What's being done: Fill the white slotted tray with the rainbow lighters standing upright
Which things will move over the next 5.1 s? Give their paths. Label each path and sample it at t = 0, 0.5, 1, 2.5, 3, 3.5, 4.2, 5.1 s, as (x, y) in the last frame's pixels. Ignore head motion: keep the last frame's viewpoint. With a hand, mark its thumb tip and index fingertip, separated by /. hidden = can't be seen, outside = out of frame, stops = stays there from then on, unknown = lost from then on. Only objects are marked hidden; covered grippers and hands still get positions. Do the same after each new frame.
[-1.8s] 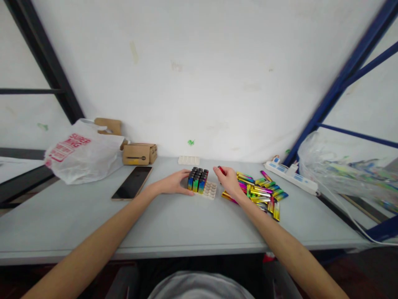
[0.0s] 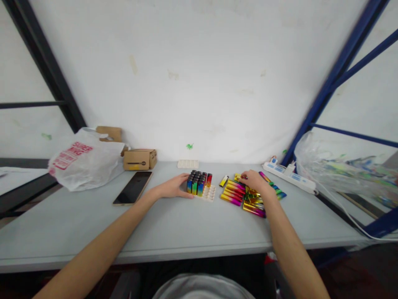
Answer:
blue and gold lighter: (241, 177) (238, 166) (223, 166) (218, 175) (211, 181) stops
silver and gold lighter: (224, 181) (224, 181) (224, 181) (224, 181) (224, 181) (224, 181) (224, 181) (222, 170)
right hand: (240, 178)/(239, 177) (235, 167)/(236, 163) (221, 166)/(218, 164) (219, 166)/(213, 180) (210, 178)/(212, 178) (207, 181)/(211, 181) (231, 170)/(229, 168) (219, 170)/(220, 163)

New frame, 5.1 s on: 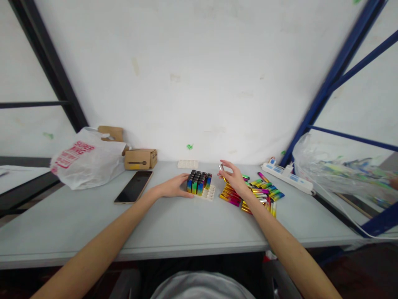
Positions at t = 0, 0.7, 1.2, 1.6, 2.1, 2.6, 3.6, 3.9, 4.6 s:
silver and gold lighter: (222, 170) (222, 176) (217, 178) (213, 180) (208, 185) stops
red and gold lighter: hidden hidden hidden hidden hidden hidden hidden (280, 191) (238, 185)
right hand: (218, 171)/(219, 163) (219, 166)/(223, 180) unknown

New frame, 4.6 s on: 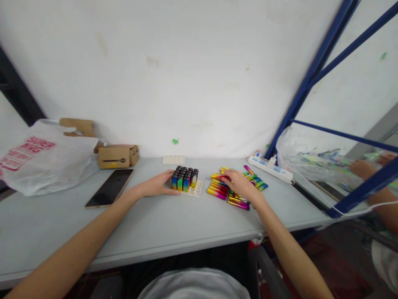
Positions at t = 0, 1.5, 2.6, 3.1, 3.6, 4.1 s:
red and gold lighter: (225, 179) (210, 172) (194, 185) stops
magenta and gold lighter: (229, 175) (229, 175) (229, 175) (228, 175) (226, 176) (216, 168)
right hand: (223, 177)/(221, 179) (208, 158)/(209, 176) (190, 185)/(196, 179) (211, 165)/(210, 167) (224, 179)/(224, 178) (212, 167)/(212, 168)

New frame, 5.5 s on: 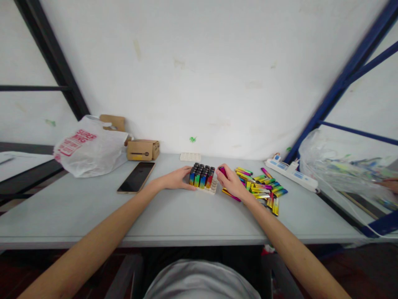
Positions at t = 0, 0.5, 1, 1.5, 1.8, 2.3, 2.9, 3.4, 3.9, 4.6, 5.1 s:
magenta and gold lighter: (223, 173) (214, 181) (209, 183) stops
magenta and gold lighter: (231, 195) (231, 195) (231, 195) (231, 195) (230, 191) (230, 170) (231, 167) (232, 171) (222, 174) (216, 175) (217, 175)
right hand: (215, 171)/(217, 175) (210, 180)/(211, 181) (211, 177)/(216, 172) (229, 195)/(231, 189) (228, 194)/(229, 187) (227, 169)/(226, 167) (223, 163)/(221, 169) (225, 166)/(230, 176) (219, 168)/(220, 178) (213, 180)/(216, 180) (238, 174)/(237, 176)

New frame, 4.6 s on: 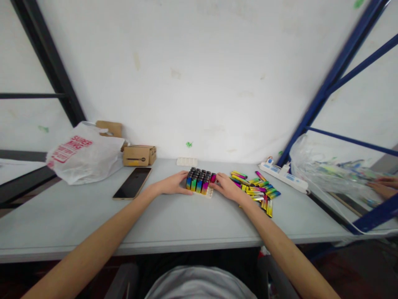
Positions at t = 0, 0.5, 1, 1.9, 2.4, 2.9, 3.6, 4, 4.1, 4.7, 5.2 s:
red and gold lighter: (232, 188) (232, 188) (232, 188) (232, 187) (228, 176) (230, 170) (231, 170) (220, 177) (219, 178) (213, 181) (212, 182)
right hand: (210, 184)/(213, 184) (234, 178)/(233, 180) (228, 193)/(232, 194) (231, 188)/(233, 192) (226, 172)/(224, 169) (224, 166)/(224, 172) (223, 166)/(229, 175) (217, 171)/(222, 178) (216, 174)/(223, 182) (213, 180)/(216, 181) (211, 181)/(216, 183)

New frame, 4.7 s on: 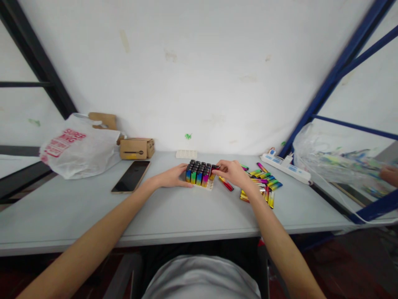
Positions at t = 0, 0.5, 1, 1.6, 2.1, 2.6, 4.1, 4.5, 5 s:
red and gold lighter: (226, 184) (226, 184) (226, 184) (226, 178) (224, 164) (230, 159) (216, 175) (212, 177) (211, 177)
right hand: (212, 172)/(216, 173) (211, 174)/(216, 176) (212, 177)/(219, 177) (224, 179)/(225, 177) (220, 164)/(223, 167) (225, 156)/(227, 164) (215, 172)/(219, 173) (212, 175)/(217, 173) (231, 159)/(232, 160)

